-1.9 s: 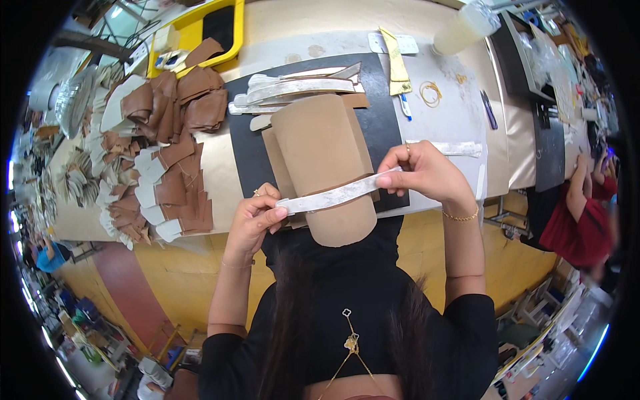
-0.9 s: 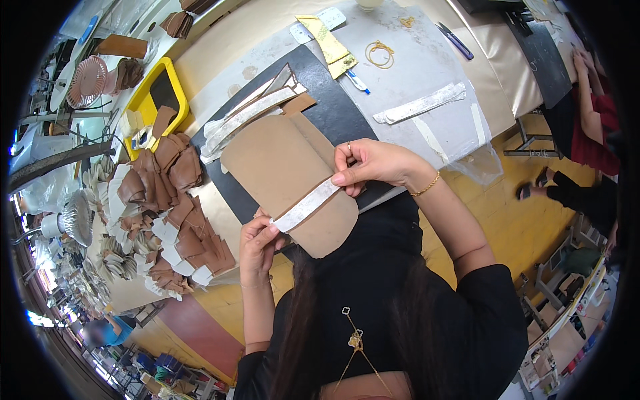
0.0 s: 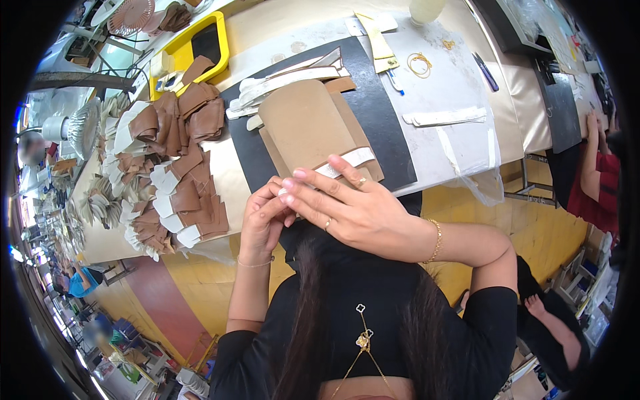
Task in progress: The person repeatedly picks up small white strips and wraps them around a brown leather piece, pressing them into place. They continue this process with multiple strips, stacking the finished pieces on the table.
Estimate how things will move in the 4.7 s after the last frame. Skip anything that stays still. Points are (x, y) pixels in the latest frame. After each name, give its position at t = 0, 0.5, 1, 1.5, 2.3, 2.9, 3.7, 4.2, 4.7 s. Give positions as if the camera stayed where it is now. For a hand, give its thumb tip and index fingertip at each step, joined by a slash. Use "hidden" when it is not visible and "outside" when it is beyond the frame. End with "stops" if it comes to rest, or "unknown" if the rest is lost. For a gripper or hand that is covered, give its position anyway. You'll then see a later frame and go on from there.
white reinforcement strip: (329, 169) (313, 185) (329, 182) (328, 171) (281, 83) (285, 83) (285, 83) (285, 83) hidden
brown leather strip with pale tip: (325, 164) (314, 179) (332, 189) (324, 167) (281, 85) hidden hidden hidden hidden
white reinforcement strip: (445, 117) (445, 117) (445, 117) (445, 117) (427, 118) (434, 114) (436, 114) (432, 115) (451, 136)
brown leather strip with pale tip: hidden hidden hidden hidden hidden hidden (137, 222) (144, 214) (262, 164)
left hand: (285, 195)/(285, 201) (294, 192)/(293, 200) (288, 196)/(287, 199) (278, 198)/(275, 187) (233, 104)/(228, 111) (153, 180)/(149, 190) (129, 222)/(129, 220) (118, 213)/(95, 191) (264, 172)/(219, 127)
right hand: (330, 219)/(295, 193) (344, 197)/(324, 172) (353, 180)/(357, 148) (393, 184)/(395, 141) (443, 124)/(439, 115) (447, 121)/(445, 119) (455, 119)/(450, 111) (449, 137)/(450, 130) (448, 146)/(449, 137)

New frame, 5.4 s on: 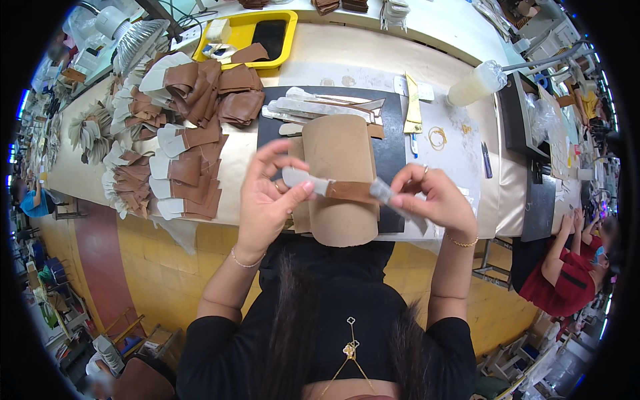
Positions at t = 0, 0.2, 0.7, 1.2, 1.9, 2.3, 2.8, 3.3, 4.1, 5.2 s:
white reinforcement strip: (392, 198) (439, 174) (390, 179) (318, 210) (319, 207) (326, 208) (340, 208) (343, 209) (351, 213) (325, 213)
brown leather strip with pale tip: (340, 189) (341, 206) (342, 204) (305, 207) (300, 205) (303, 205) (333, 198) (337, 200) (349, 202) (335, 203)
left hand: (308, 184)/(293, 147) (319, 193)/(316, 172) (304, 202)/(308, 190) (284, 188)/(308, 195) (305, 210)/(309, 196) (304, 207)/(308, 196) (301, 204)/(302, 191) (308, 205)/(299, 187) (299, 205)/(290, 184) (299, 203)/(290, 176)
right hand: (396, 201)/(398, 193) (432, 166)/(436, 160) (402, 183)/(400, 175) (325, 207)/(337, 204) (324, 202)/(337, 201) (329, 207)/(343, 205) (348, 201)/(365, 199) (350, 200)/(367, 199) (377, 205)/(392, 203) (362, 185)/(367, 189)

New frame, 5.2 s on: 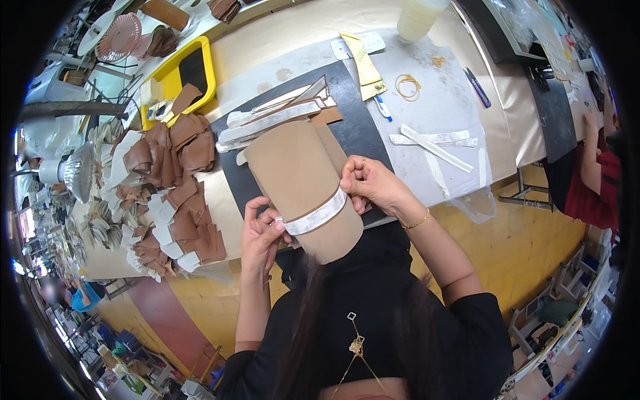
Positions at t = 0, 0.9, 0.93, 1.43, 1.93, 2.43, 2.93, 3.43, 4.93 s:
white reinforcement strip: (320, 215) (297, 228) (298, 228) (323, 219) (324, 207) (315, 192) (265, 115) stops
brown leather strip with pale tip: (318, 208) (290, 224) (291, 224) (320, 211) (321, 201) (333, 162) (269, 113) hidden hidden
white reinforcement strip: (436, 149) (436, 149) (436, 149) (436, 149) (436, 149) (436, 149) (427, 140) (423, 134) (416, 128)
brown leather strip with pale tip: hidden hidden hidden hidden hidden hidden hidden (129, 228) (123, 241)
left hand: (283, 222)/(267, 198) (285, 228)/(265, 210) (285, 228)/(266, 210) (286, 224)/(269, 202) (283, 224)/(267, 197) (254, 193)/(252, 179) (226, 135)/(215, 126) (125, 211)/(126, 209) (112, 242)/(112, 238)
right hand: (338, 180)/(347, 179) (329, 241)/(303, 230) (329, 240)/(304, 229) (335, 215)/(339, 184) (337, 207)/(343, 176) (403, 182)/(411, 146) (431, 148)/(437, 134) (433, 140)/(437, 134) (420, 138)/(425, 136)

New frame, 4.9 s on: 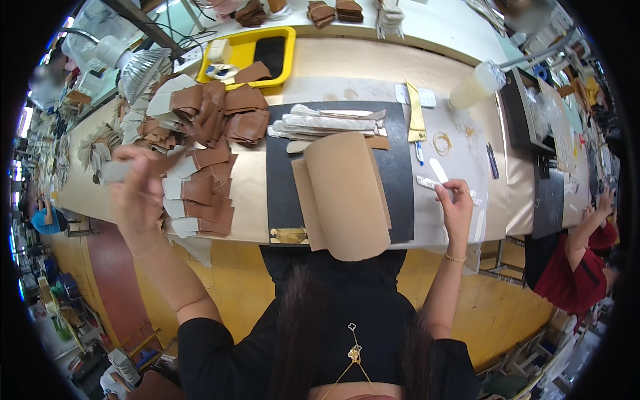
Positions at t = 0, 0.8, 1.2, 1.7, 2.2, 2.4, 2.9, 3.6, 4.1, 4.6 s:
white reinforcement strip: (442, 176) (426, 195) (352, 211) (319, 218) (323, 218) (322, 217) (335, 215) (342, 214) (350, 214) (353, 216)
brown leather strip with pale tip: (150, 165) (340, 208) (328, 222) (330, 226) (334, 226) (335, 225) (342, 211) (347, 211) (351, 215) (345, 217)
left hand: (139, 159)/(137, 156) (299, 211)/(303, 199) (296, 204)/(316, 213) (297, 203)/(320, 222) (311, 216)/(320, 225) (316, 220)/(321, 225) (313, 222)/(320, 226) (317, 224)/(320, 226) (304, 227)/(308, 228) (305, 225)/(307, 227)
right hand: (439, 187)/(444, 186) (424, 192)/(430, 174) (371, 204)/(373, 203) (339, 209)/(349, 208) unknown

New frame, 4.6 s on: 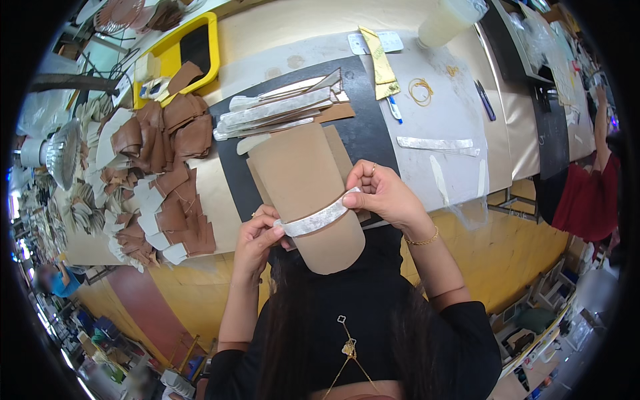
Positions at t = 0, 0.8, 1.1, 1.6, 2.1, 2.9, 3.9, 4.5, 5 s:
white reinforcement strip: (321, 218) (322, 210) (315, 213) (320, 212) (332, 211) (321, 251) (274, 108) (269, 109) (269, 109)
brown leather strip with pale tip: (320, 210) (320, 203) (310, 210) (319, 223) (332, 221) (322, 256) (275, 114) hidden hidden
white reinforcement strip: (436, 144) (436, 144) (436, 144) (436, 144) (436, 144) (436, 144) (436, 144) (423, 141) (427, 148)
left hand: (280, 227)/(284, 228) (273, 231)/(279, 234) (277, 229)/(283, 233) (287, 224)/(290, 227) (289, 232)/(288, 227) (298, 265)/(293, 256) (226, 119)/(217, 115) (155, 205)/(147, 202) (123, 216)/(117, 221)
right hand: (341, 197)/(351, 188) (366, 229)/(362, 171) (332, 258)/(287, 228) (335, 231)/(333, 191) (351, 229)/(352, 181) (329, 258)/(327, 252) (432, 121)/(431, 112) (434, 141)/(436, 138) (440, 152)/(443, 150)

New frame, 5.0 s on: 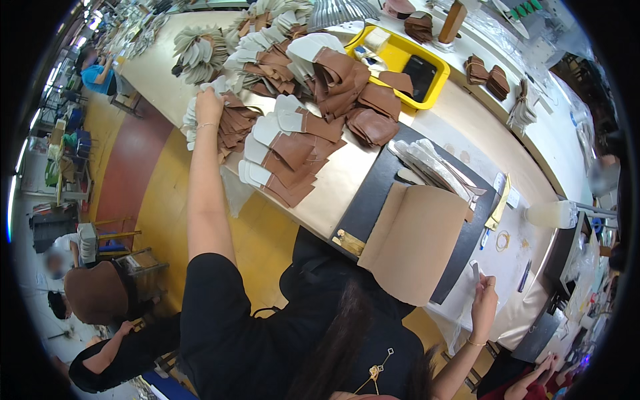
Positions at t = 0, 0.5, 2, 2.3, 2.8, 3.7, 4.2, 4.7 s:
white reinforcement strip: (477, 276) (480, 289) (422, 256) (420, 255) (420, 256) (425, 262) (425, 264) (418, 266)
brown leather strip with pale tip: (213, 92) (210, 95) (401, 246) (407, 247) (406, 245) (416, 256) (416, 256) (409, 258)
left hand: (223, 96)/(214, 93) (192, 85)/(192, 80) (392, 214)/(399, 245) (400, 236)/(401, 247) (400, 247)/(401, 248) (392, 245)/(392, 249) (389, 244)/(387, 248) (378, 240)/(377, 244)
right hand: (480, 285)/(483, 285) (484, 283)/(486, 286) (426, 258)/(432, 260) (428, 258)/(432, 260) (427, 258)/(432, 261) (434, 267)/(441, 265) (434, 267)/(443, 266) (441, 268)/(448, 265)

